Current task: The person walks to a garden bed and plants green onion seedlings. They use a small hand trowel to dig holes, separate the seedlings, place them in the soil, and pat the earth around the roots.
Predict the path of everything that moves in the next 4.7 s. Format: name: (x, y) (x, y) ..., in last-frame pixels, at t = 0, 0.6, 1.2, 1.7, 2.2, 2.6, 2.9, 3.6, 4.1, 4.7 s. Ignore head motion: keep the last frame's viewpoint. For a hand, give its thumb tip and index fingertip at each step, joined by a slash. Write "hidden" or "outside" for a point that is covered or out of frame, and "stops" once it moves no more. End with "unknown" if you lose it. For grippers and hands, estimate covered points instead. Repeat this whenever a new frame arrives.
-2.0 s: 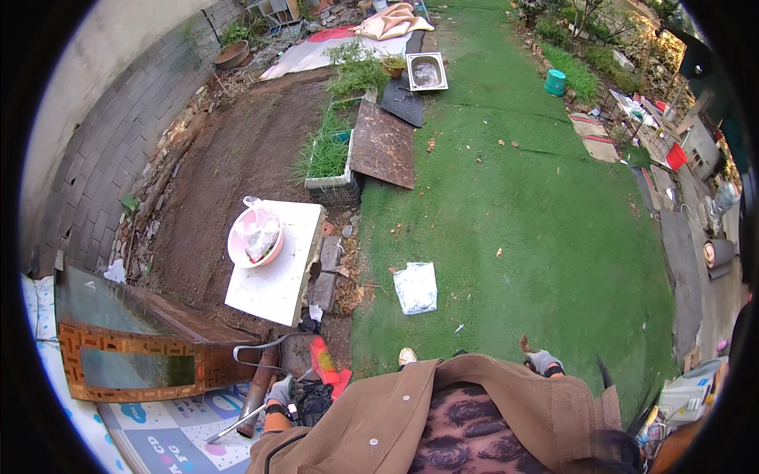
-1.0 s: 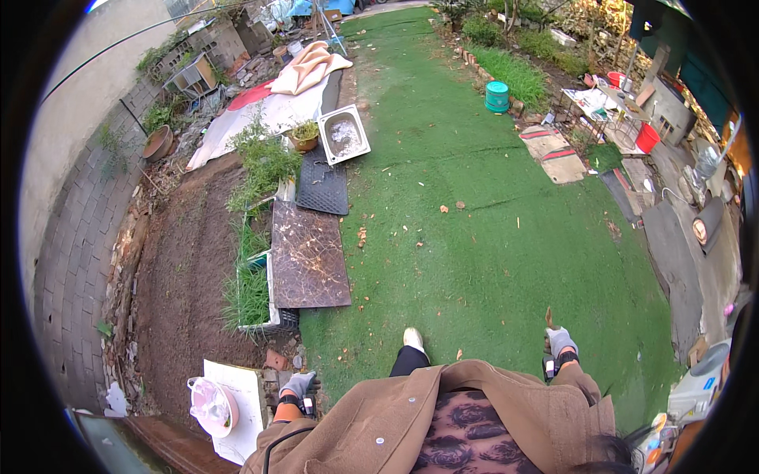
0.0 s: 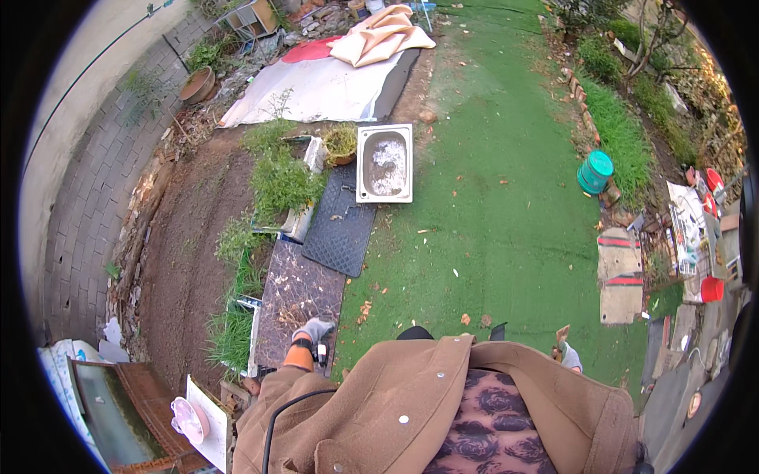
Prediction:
small hand trowel with wooden handle: (561, 339) (545, 182) (526, 111) (456, 66) (431, 60) (374, 57) (355, 59) (295, 69) (253, 79) (244, 81)
left hand: (333, 325)/(332, 330) (353, 212)/(356, 216) (406, 181)/(412, 183) (392, 145)/(396, 148) (385, 125)/(391, 127) (365, 120)/(369, 124) (326, 126)/(329, 129) (267, 136)/(270, 137) (231, 139)/(235, 141) (201, 146)/(204, 148)
right hand: (564, 343)/(558, 346) (544, 190)/(545, 192) (529, 117)/(531, 118) (460, 67)/(460, 68) (434, 60)/(435, 61) (378, 56)/(379, 58) (357, 57)/(359, 59) (298, 67)/(300, 67) (256, 78)/(258, 78) (246, 80)/(247, 80)

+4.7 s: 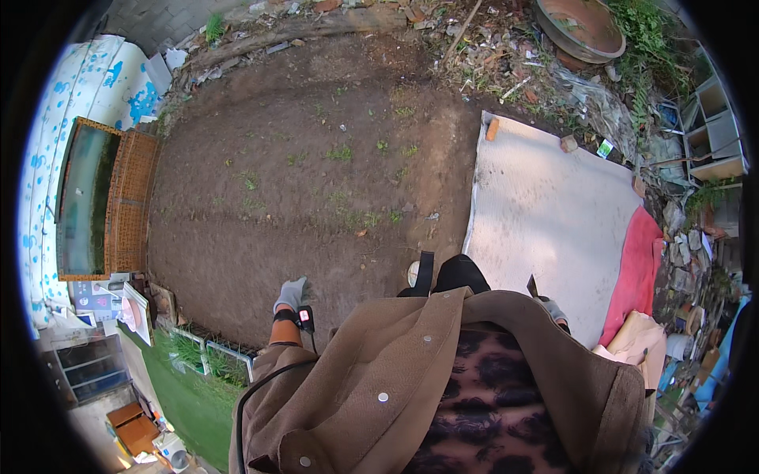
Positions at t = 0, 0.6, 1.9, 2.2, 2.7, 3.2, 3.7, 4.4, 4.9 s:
small hand trowel with wooden handle: (534, 288) (535, 163) hidden hidden hidden hidden hidden (205, 47) (207, 72)
left hand: (304, 276)/(307, 280) (302, 212)/(307, 217) (328, 52)/(333, 57) (320, 100)/(327, 101) (248, 67)/(253, 70) (233, 82)/(237, 81) (216, 87)/(219, 84) (174, 106)/(178, 105) (166, 103)/(170, 101)
right hand: (530, 300)/(529, 305) (537, 168)/(537, 172) (436, 9)/(439, 13) (401, 11)/(403, 15) outside (277, 5)/(281, 7) (238, 21)/(241, 23) (201, 47)/(204, 47) (190, 68)/(197, 67)

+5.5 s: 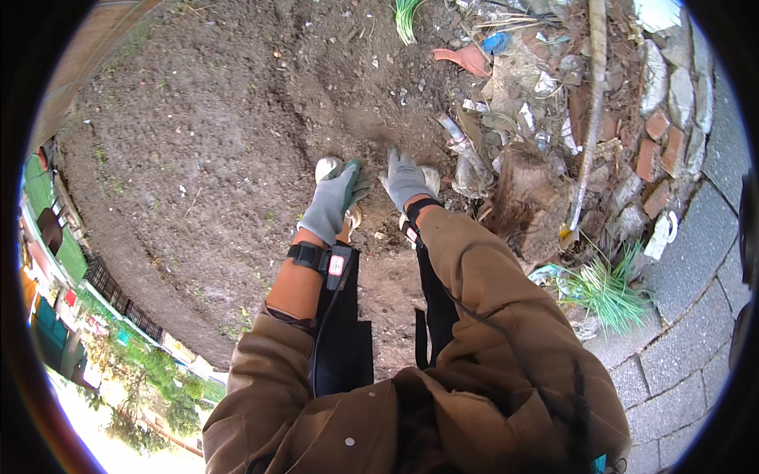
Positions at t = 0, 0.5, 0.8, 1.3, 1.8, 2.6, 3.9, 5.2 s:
large bunch of green onion seedlings: (407, 17) (407, 17) (407, 17) (407, 17) outside (207, 27) (285, 32) (324, 22)
curved reddish shard: (465, 58) (465, 58) (465, 58) (465, 58) (444, 55) (441, 60) hidden hidden
left hand: (353, 163)/(363, 165) (352, 164)/(363, 166) (322, 141)/(332, 140) (349, 52)/(354, 55) (357, 35)/(368, 24) (217, 62)/(231, 53) (288, 61)/(296, 56) (325, 48)/(337, 37)
right hand: (382, 176)/(394, 154) (462, 113)/(461, 110) (443, 112)/(442, 105) (405, 44)/(416, 39) (442, 57)/(456, 38) (444, 59)/(446, 54) outside (342, 54)/(343, 53)

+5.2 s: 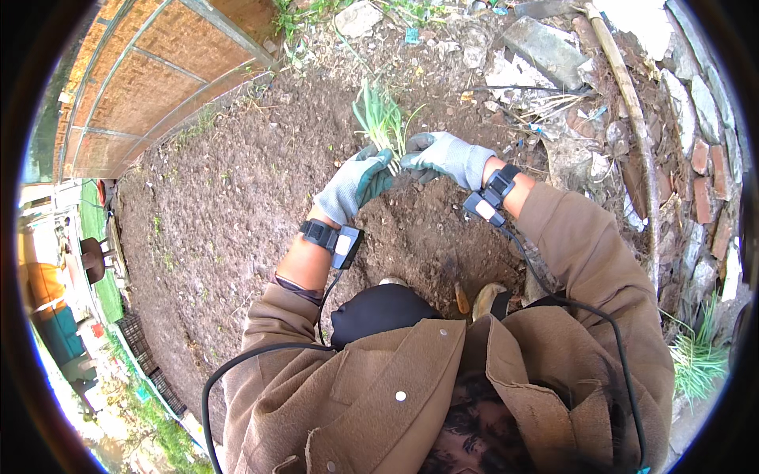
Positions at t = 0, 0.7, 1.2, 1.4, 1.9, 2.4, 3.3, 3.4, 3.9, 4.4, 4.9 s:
large bunch of green onion seedlings: (382, 124) (372, 125) (377, 128) (375, 118) (384, 115) (358, 121) (448, 180) stops
small bunch of green onion seedlings: hidden hidden hidden hidden hidden (413, 127) (475, 46) (470, 46) (363, 130) (281, 140) (279, 164)
left hand: (384, 154)/(395, 144) (387, 162)/(391, 150) (391, 164)/(393, 153) (389, 162)/(391, 153) (398, 161)/(398, 151) (393, 160)/(392, 152) (447, 219)/(447, 208) (465, 243)/(464, 226) (394, 150)/(397, 144) (316, 159)/(321, 156) (297, 167)/(305, 159)
right hand: (401, 161)/(403, 161) (405, 167)/(408, 162) (403, 169)/(404, 163) (403, 165)/(405, 156) (402, 168)/(403, 162) (409, 158)/(408, 157) (456, 81)/(459, 81) (449, 87)/(452, 86) (400, 165)/(399, 156) (406, 131)/(402, 117) (472, 308)/(464, 307)

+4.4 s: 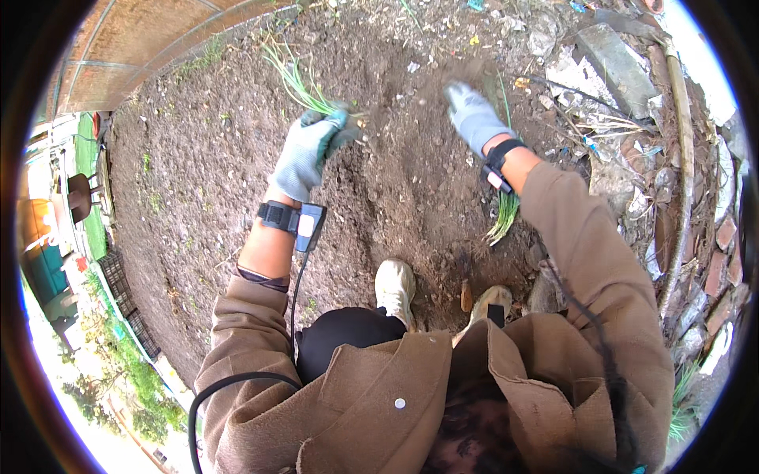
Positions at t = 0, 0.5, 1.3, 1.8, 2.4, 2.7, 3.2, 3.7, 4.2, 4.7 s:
small hand trowel with wooden handle: (466, 284) (469, 283) (473, 281) (478, 251) (450, 126) (443, 118) (438, 105) (450, 91) (429, 116) (432, 121)
small bunch of green onion seedlings: (299, 85) (299, 127) (286, 89) (303, 80) (164, 144) (213, 139) (315, 63) (384, 57) (369, 56) (362, 56)
left hand: (339, 115)/(345, 112) (315, 122)/(326, 114) (337, 95)/(337, 88) (352, 94)/(354, 90) (192, 128)/(197, 120) (259, 136)/(260, 129) (363, 89)/(361, 84) (405, 101)/(404, 94) (395, 95)/(393, 91) (394, 90)/(391, 85)
right hand: (446, 103)/(445, 85) (475, 309)/(466, 304) (469, 278)/(480, 269) (480, 267)/(490, 262) (467, 135)/(461, 122) (449, 121)/(445, 116) (443, 112)/(443, 111) (451, 90)/(453, 86) (446, 115)/(443, 112) (447, 124)/(446, 123)

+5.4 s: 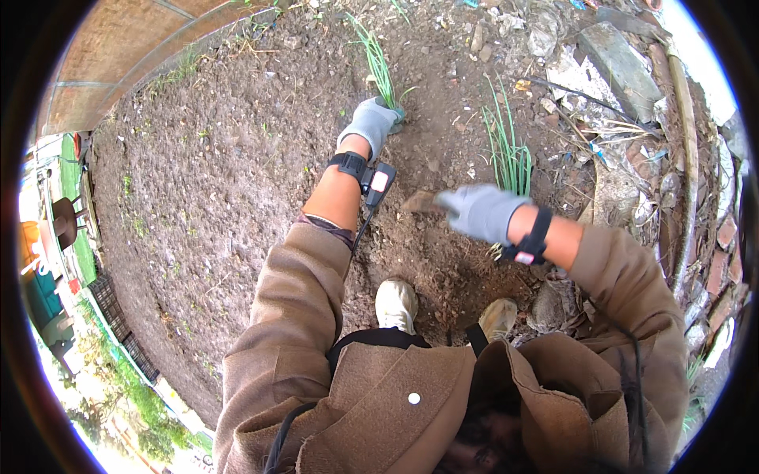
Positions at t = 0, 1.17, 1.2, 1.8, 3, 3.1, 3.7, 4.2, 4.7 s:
small hand trowel with wooden handle: (432, 203) (443, 233) stops
large bunch of green onion seedlings: (511, 172) (511, 172) (511, 172) (511, 172) (511, 172) (511, 172) (511, 172) (505, 184) (489, 157)
small bunch of green onion seedlings: (378, 68) (391, 74) (391, 74) (418, 78) stops
left hand: (398, 113)/(395, 106) (405, 124)/(400, 115) (405, 124)/(400, 115) (383, 107)/(387, 56) (393, 144)/(389, 121) (394, 143)/(391, 120) (397, 170)/(394, 157) (485, 234)/(482, 216) (491, 215)/(496, 203)
right hand: (451, 213)/(453, 205) (430, 108)/(407, 91) (432, 111)/(410, 93) (429, 147)/(434, 99) (420, 133)/(418, 125) (419, 132)/(416, 124) (511, 169)/(526, 166) (510, 209)/(518, 209) (512, 183)/(499, 189)

